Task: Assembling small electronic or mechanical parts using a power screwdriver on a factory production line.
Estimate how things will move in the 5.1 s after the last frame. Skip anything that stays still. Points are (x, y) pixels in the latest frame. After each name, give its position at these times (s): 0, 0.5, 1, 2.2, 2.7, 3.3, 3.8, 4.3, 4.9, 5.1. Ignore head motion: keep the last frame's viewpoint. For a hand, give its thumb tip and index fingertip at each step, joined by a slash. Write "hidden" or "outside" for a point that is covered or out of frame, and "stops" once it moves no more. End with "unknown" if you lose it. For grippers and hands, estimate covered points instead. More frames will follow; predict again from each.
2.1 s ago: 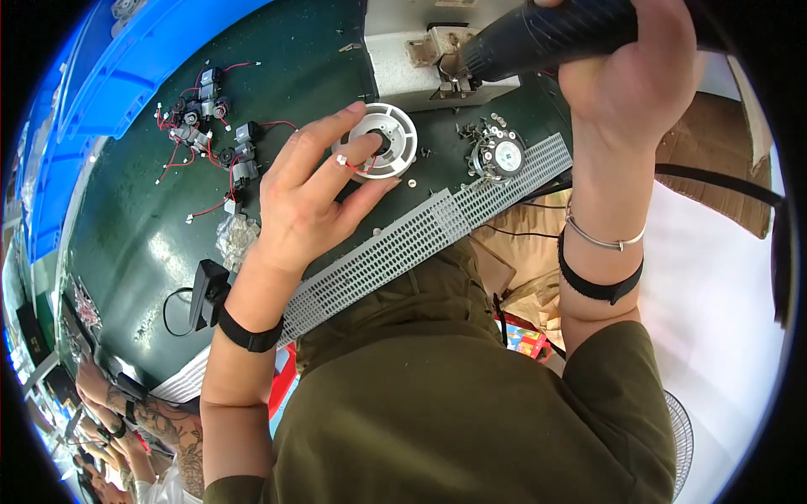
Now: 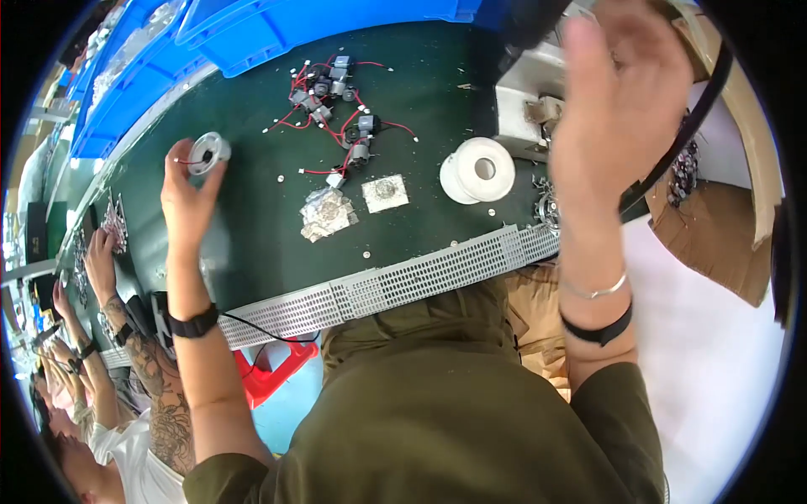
black power screwdriver: (532, 19) (532, 19) (532, 19) (532, 19) (532, 19) (532, 19) outside (658, 114) (665, 125) (668, 124)
white round plastic housing: (208, 152) hidden hidden (149, 192) (149, 192) (149, 192) hidden hidden hidden hidden
white round plastic housing: hidden hidden outside (502, 173) (494, 168) (493, 160) (502, 167) stops
small motor with red wire: (207, 155) hidden hidden (149, 192) (149, 192) (149, 192) hidden hidden hidden hidden
small motor with red wire: (367, 125) (363, 121) (391, 106) (499, 166) (484, 168) (487, 167) (490, 170) (478, 169) stops
left hand: (218, 161)/(186, 139) (211, 27)/(196, 5) outside (484, 204)/(481, 128) (473, 193)/(488, 144) (468, 204)/(489, 138) (470, 198)/(490, 173) (461, 195)/(481, 170) stops
right hand: (520, 37)/(544, 3) (379, 155)/(366, 135) (396, 152)/(396, 126) (507, 175)/(503, 150) (496, 181)/(492, 167) (535, 103)/(519, 54) unknown

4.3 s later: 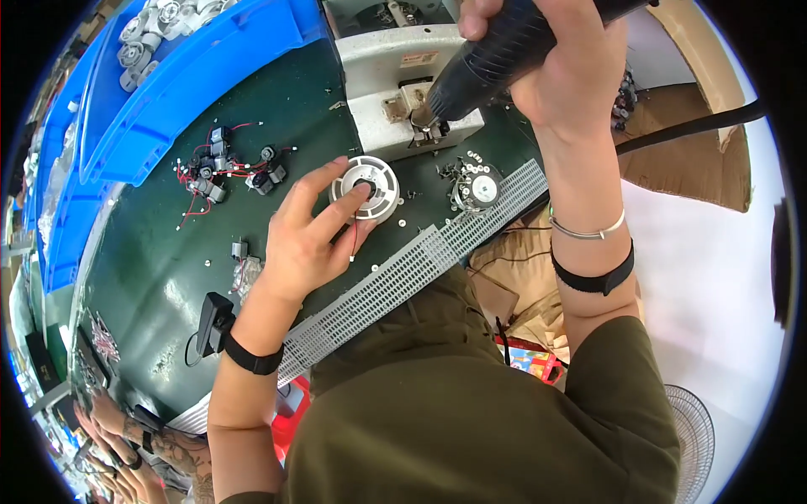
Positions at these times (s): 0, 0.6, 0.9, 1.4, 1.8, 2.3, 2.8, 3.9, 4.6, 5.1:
black power screwdriver: (517, 44) (549, 52) (555, 48) (576, 70) (519, 47) (508, 44) (514, 60) outside stops
white round plastic housing: (367, 188) (365, 187) (367, 188) (360, 188) (360, 189) (358, 190) (356, 185) (119, 305) stops
white round plastic housing: hidden hidden hidden hidden hidden hidden hidden hidden (145, 78) (376, 188)
small motor with red wire: (240, 249) (240, 249) (240, 249) (240, 249) (240, 249) (240, 249) (240, 249) hidden (286, 231) (409, 119)
left hand: (363, 218)/(366, 189) (367, 221)/(367, 190) (368, 221)/(367, 191) (378, 221)/(367, 190) (382, 214)/(369, 191) (385, 215)/(374, 190) (388, 218)/(375, 191) (116, 312)/(84, 283) (140, 87)/(151, 63) (385, 233)/(363, 163)
right hand: outside outside outside (550, 3)/outside outside outside (314, 26)/outside (271, 259)/(252, 251) (301, 251)/(277, 226) (410, 146)/(410, 95)

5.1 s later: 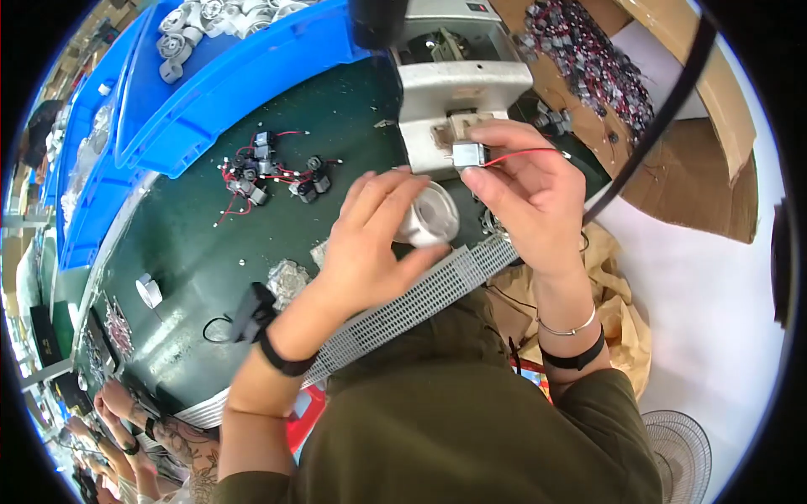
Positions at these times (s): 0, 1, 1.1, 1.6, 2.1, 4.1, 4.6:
black power screwdriver: (378, 20) (378, 20) (378, 20) (570, 80) (592, 82) (588, 108) (478, 37)
white round plastic housing: (426, 212) (416, 211) (420, 209) (415, 208) (412, 213) (422, 209) (290, 207)
small motor with red wire: (468, 155) (416, 209) (420, 209) (415, 208) (412, 213) (422, 208) (299, 198)
left hand: (429, 253)/(417, 187) (426, 258)/(399, 211) (427, 252)/(422, 213) (419, 240)/(417, 208) (416, 243)/(414, 211) (430, 242)/(424, 210) (326, 216)/(286, 192)
right hand: (466, 178)/(469, 132) (448, 120)/(459, 49) outside outside (557, 55)/(562, 24) (473, 101)/(495, 51) outside

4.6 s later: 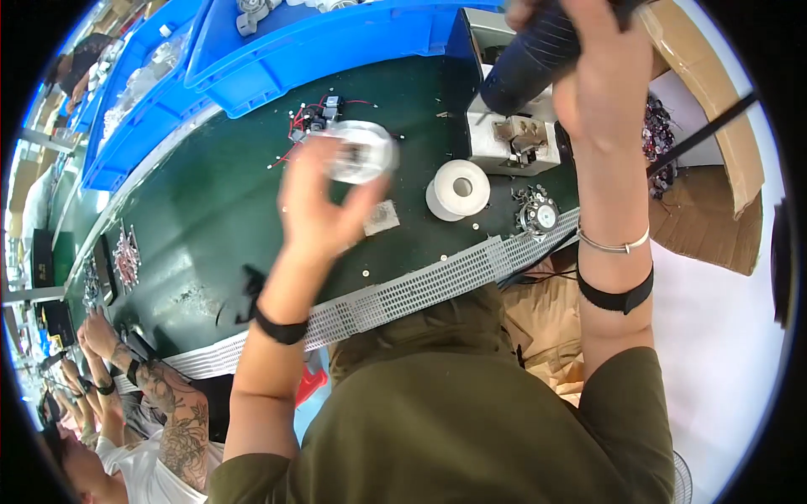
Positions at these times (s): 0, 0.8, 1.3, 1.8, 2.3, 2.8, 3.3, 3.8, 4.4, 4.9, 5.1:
black power screwdriver: (542, 50) (436, 14) (436, 14) (436, 14) (436, 14) (436, 14) (436, 14) outside (618, 109) (623, 111) (632, 117)
white round plastic housing: (358, 152) hidden hidden hidden (145, 225) stops
white round plastic housing: hidden hidden (310, 20) outside (463, 184) (459, 191) (463, 187) (474, 188) (458, 191) stops
small motor with red wire: hidden (365, 155) (386, 180) (465, 178) (504, 165) (475, 179) (463, 185) (473, 188) (454, 191) stops
left hand: (379, 176)/(349, 144) (293, 5)/outside (299, 24)/(312, 8) (302, 3)/outside (463, 221)/(478, 188) (455, 219)/(453, 152) (453, 222)/(435, 160) (458, 237)/(478, 197) (443, 218)/(458, 188) (453, 220)/(459, 190) (451, 220)/(457, 189)
right hand: outside (363, 184)/(360, 172) (386, 194)/(382, 169) (462, 189)/(462, 166) (503, 181)/(505, 150) (487, 190)/(481, 164) (491, 181)/(484, 120) outside (590, 76)/(602, 38) (580, 76)/(601, 38) (600, 130)/(612, 89)

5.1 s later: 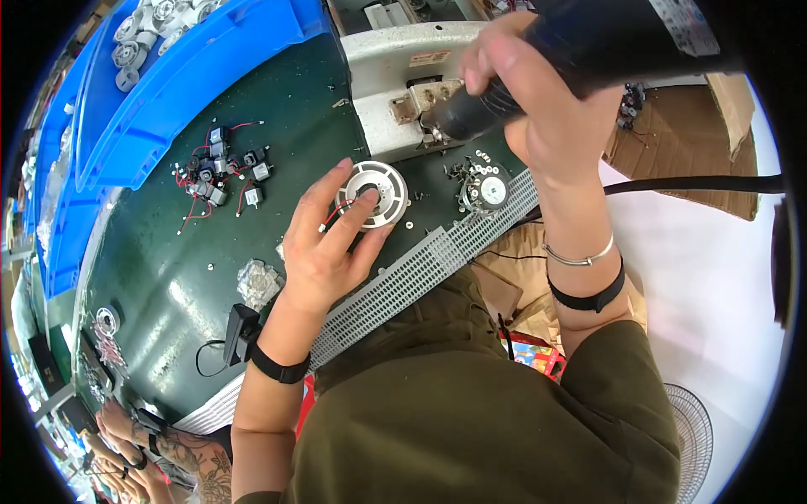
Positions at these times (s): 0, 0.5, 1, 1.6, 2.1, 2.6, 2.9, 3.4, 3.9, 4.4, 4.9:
black power screwdriver: (586, 53) (542, 46) (525, 44) (539, 49) outside outside stops
white round plastic housing: (375, 194) (383, 190) (377, 191) (377, 190) (205, 220) hidden hidden hidden (109, 290) stops
white round plastic housing: hidden hidden hidden hidden hidden (154, 43) (163, 40) (164, 30) (375, 184) (381, 194) (381, 189)
small motor with red wire: (371, 194) (382, 187) (379, 187) (383, 188) (216, 210) hidden hidden hidden hidden hidden hidden
small motor with red wire: hidden hidden hidden hidden hidden (274, 156) (254, 176) (302, 188) (421, 141) (391, 184) (378, 190)
left hand: (380, 226)/(373, 194) (394, 222)/(384, 194) (393, 220)/(380, 194) (395, 225)/(382, 195) (237, 222)/(193, 199) (96, 180)/(69, 168) (169, 41)/(167, 19) (173, 50)/(168, 21) (397, 216)/(375, 146) (404, 224)/(372, 161) (399, 243)/(381, 196)
right hand: (537, 89)/(547, 19) (400, 22)/outside (383, 69)/outside (372, 98)/(372, 52) outside (282, 208)/(265, 182) (283, 214)/(266, 195) (302, 205)/(297, 173) (426, 165)/(432, 117) (394, 199)/(390, 167) outside

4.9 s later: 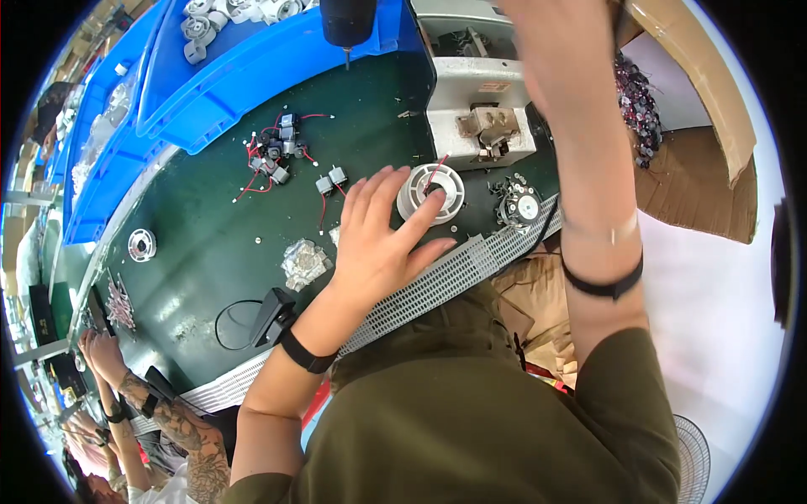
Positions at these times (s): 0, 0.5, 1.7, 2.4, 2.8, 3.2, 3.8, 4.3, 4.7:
black power screwdriver: (348, 20) (543, 63) (586, 120) (574, 105) (577, 102) (581, 104) (424, 8) stops
white round plastic housing: (434, 193) (434, 193) (431, 192) (434, 192) (438, 196) (432, 194) (176, 221) (165, 224) (152, 226)
small motor with red wire: (434, 192) (435, 191) (432, 191) (433, 191) (437, 194) (433, 193) (179, 221) hidden hidden
small motor with red wire: (337, 176) (337, 176) (337, 176) (337, 176) (337, 176) (337, 176) (337, 176) (367, 160) (401, 143)
left hand: (444, 242)/(437, 196) (436, 225)/(438, 192) (436, 224)/(434, 195) (437, 224)/(434, 193) (440, 229)/(437, 199) (440, 230)/(436, 198) (191, 224)/(170, 205) (237, 28)/(239, 4) (286, 36)/(298, 24)
right hand: outside outside (560, 91)/(555, 35) (500, 80)/(507, 32) (474, 108)/(491, 45) (482, 109)/(490, 64) (391, 111)/(401, 66) (355, 199)/(344, 183) (340, 194)/(316, 169)

